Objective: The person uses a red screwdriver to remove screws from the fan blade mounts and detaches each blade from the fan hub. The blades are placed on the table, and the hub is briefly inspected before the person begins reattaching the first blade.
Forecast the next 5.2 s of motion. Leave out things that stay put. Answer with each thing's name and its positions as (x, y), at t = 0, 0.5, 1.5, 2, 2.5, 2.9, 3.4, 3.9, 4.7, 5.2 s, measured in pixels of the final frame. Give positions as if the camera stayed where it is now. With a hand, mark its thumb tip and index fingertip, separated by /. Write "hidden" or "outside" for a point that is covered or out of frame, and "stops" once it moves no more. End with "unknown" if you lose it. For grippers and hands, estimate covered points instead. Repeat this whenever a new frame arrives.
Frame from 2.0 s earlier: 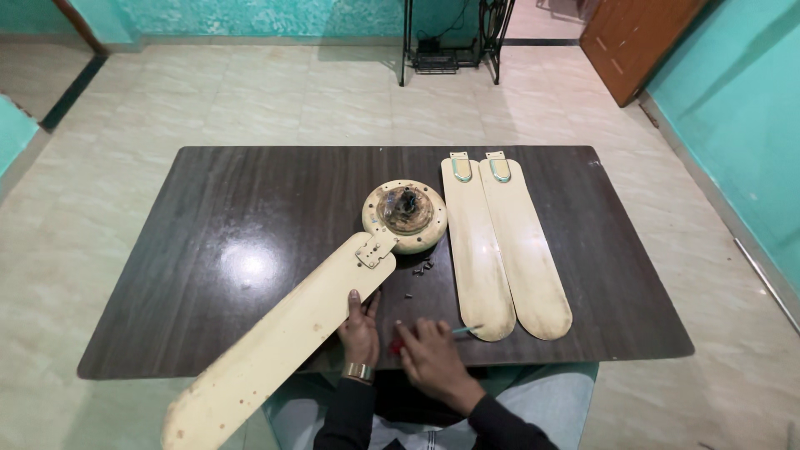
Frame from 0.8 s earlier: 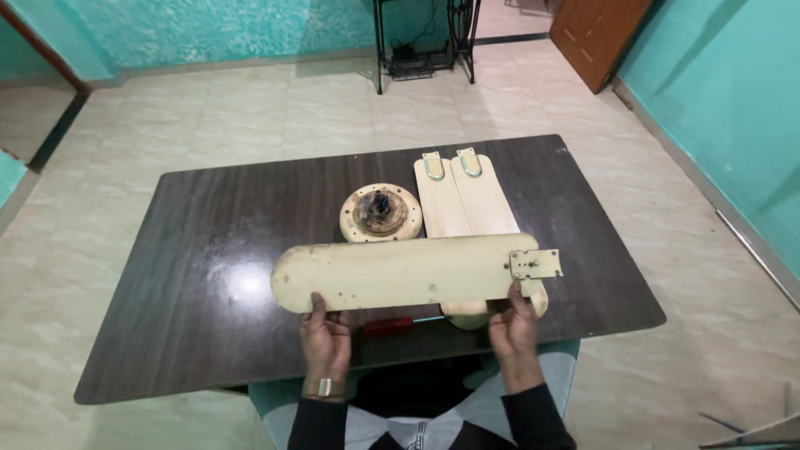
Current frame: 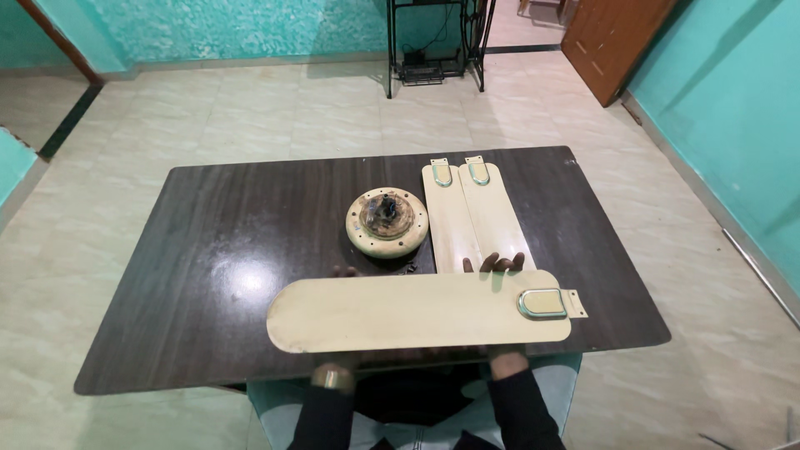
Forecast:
cream fan blade: (422, 311) (407, 288) (411, 281) (391, 283) (382, 285) (378, 272) (399, 324) (419, 316) (376, 324) (439, 279)
left hand: (342, 289)/(350, 275) (356, 313)/(356, 295) (350, 307)/(352, 291) (348, 308)/(342, 286) (343, 309)/(344, 293) (318, 296)/(333, 281) (314, 289)/(327, 305) (318, 280)/(332, 301) (307, 307)/(313, 292) (305, 312)/(318, 308)
right hand: (528, 276)/(517, 249) (509, 267)/(501, 248) (492, 290)/(480, 275) (491, 288)/(475, 275) (491, 287)/(478, 273) (483, 286)/(478, 274) (487, 279)/(487, 282) (497, 268)/(498, 269) (483, 274)/(484, 278) (552, 271)/(536, 252)

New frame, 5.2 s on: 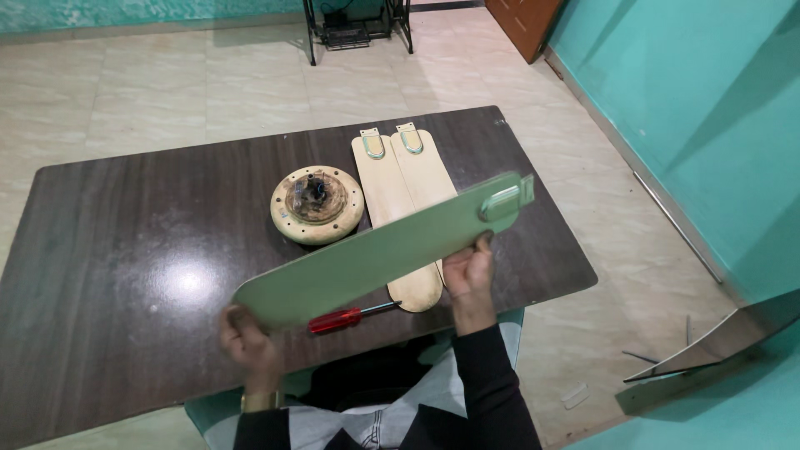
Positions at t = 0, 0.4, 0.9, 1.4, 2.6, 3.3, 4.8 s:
cream fan blade: (381, 254) (418, 213) (481, 207) (493, 196) (473, 205) stops
round cream fan motor hub: (316, 205) (316, 205) (316, 205) (316, 205) (316, 205) (312, 205) (332, 293)
left hand: (237, 308)/(252, 302) (395, 310)/(393, 293) (459, 315)/(453, 293) (310, 290)/(308, 280) (284, 263)/(283, 258) (275, 213)/(280, 211) (279, 276)/(302, 260)
right hand: (489, 231)/(473, 215) (427, 258)/(433, 240) (535, 262)/(526, 252) (545, 246)/(541, 239) (472, 236)/(485, 218) (345, 193)/(349, 193) (386, 265)/(378, 252)

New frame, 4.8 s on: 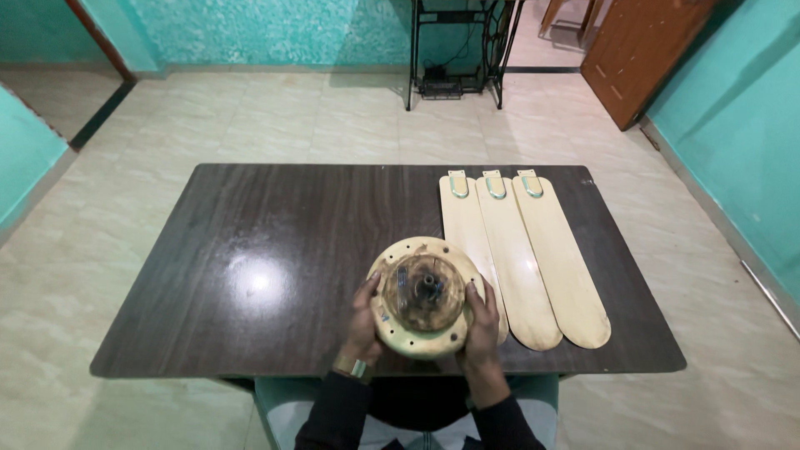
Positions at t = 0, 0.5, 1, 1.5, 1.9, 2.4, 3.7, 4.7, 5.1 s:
round cream fan motor hub: (424, 297) (424, 298) (425, 295) (428, 292) (429, 309) (428, 310) (439, 300) (445, 321) (439, 321)
left hand: (377, 275)/(397, 265) (375, 279)/(395, 269) (377, 278)/(397, 267) (380, 277)/(400, 267) (378, 298)/(402, 286) (378, 301)/(402, 290) (373, 306)/(410, 297) (369, 282)/(384, 257) (388, 285)/(400, 265)
right hand: (473, 285)/(465, 272) (474, 286)/(467, 270) (476, 286)/(469, 268) (476, 284)/(468, 267) (485, 301)/(476, 289) (485, 305)/(475, 294) (488, 293)/(468, 280) (506, 294)/(500, 253) (500, 286)/(490, 272)

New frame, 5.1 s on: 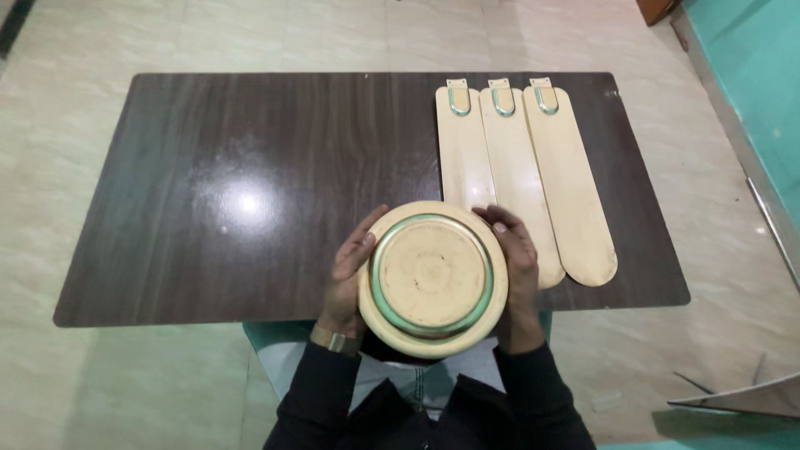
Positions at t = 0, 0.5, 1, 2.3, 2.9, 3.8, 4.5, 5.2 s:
round cream fan motor hub: (432, 279) (425, 260) (431, 252) (425, 290) hidden hidden hidden hidden
left hand: (372, 234)/(386, 208) (366, 232)/(369, 198) (346, 231)/(368, 200) (426, 291)/(432, 242) (468, 320)/(444, 271) (424, 304)/(461, 274) (521, 422)/(532, 403) (374, 281)/(359, 265)
right hand: (501, 231)/(491, 214) (499, 257)/(477, 237) (512, 242)/(489, 217) (496, 264)/(447, 247) unknown

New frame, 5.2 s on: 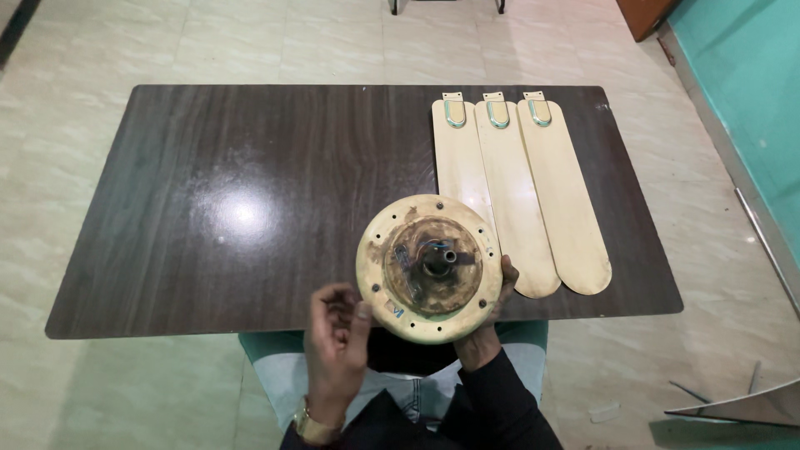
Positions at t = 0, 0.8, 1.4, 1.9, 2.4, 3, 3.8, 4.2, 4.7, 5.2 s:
round cream fan motor hub: hidden (377, 192) (380, 147) (380, 153) (383, 153) (391, 156) (391, 161) (385, 175) stops
left hand: (368, 305)/(353, 287) (328, 205)/(341, 193) (343, 165)/(342, 161) (352, 174)/(333, 165) (357, 176)/(337, 159) (358, 176)/(344, 157) (351, 176)/(342, 159) (340, 184)/(333, 173) (344, 213)/(341, 202) (343, 210)/(340, 199)

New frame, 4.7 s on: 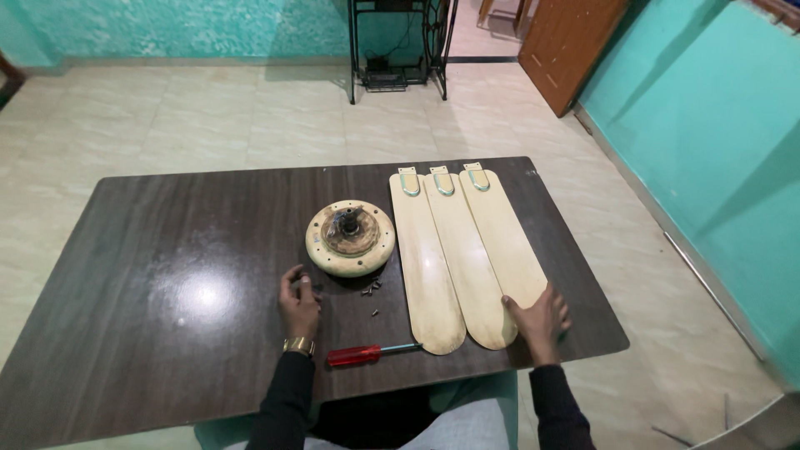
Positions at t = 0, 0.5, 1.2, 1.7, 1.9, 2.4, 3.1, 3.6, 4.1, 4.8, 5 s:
cream fan blade: (508, 247) (507, 240) (422, 239) (366, 252) (372, 252) (351, 270) (337, 331) (343, 307) (260, 316) (188, 349) (178, 334)
left hand: (306, 276)/(303, 266) (306, 273)/(303, 263) (350, 277)/(356, 269) (328, 300)/(330, 265) (281, 301)/(284, 271) (293, 307)/(299, 301) (276, 319)/(275, 308) (268, 316)/(282, 314) (264, 333)/(270, 316) (258, 307)/(245, 297) (253, 295)/(240, 285)
right hand: (503, 301)/(551, 282) (506, 289)/(549, 271) (458, 317)/(399, 297) (399, 259)/(392, 247) (399, 240)/(400, 221) (383, 288)/(388, 270) (447, 280)/(437, 302) (446, 279)/(439, 284) (394, 277)/(391, 269) (351, 270)/(365, 224) (353, 269)/(365, 225)

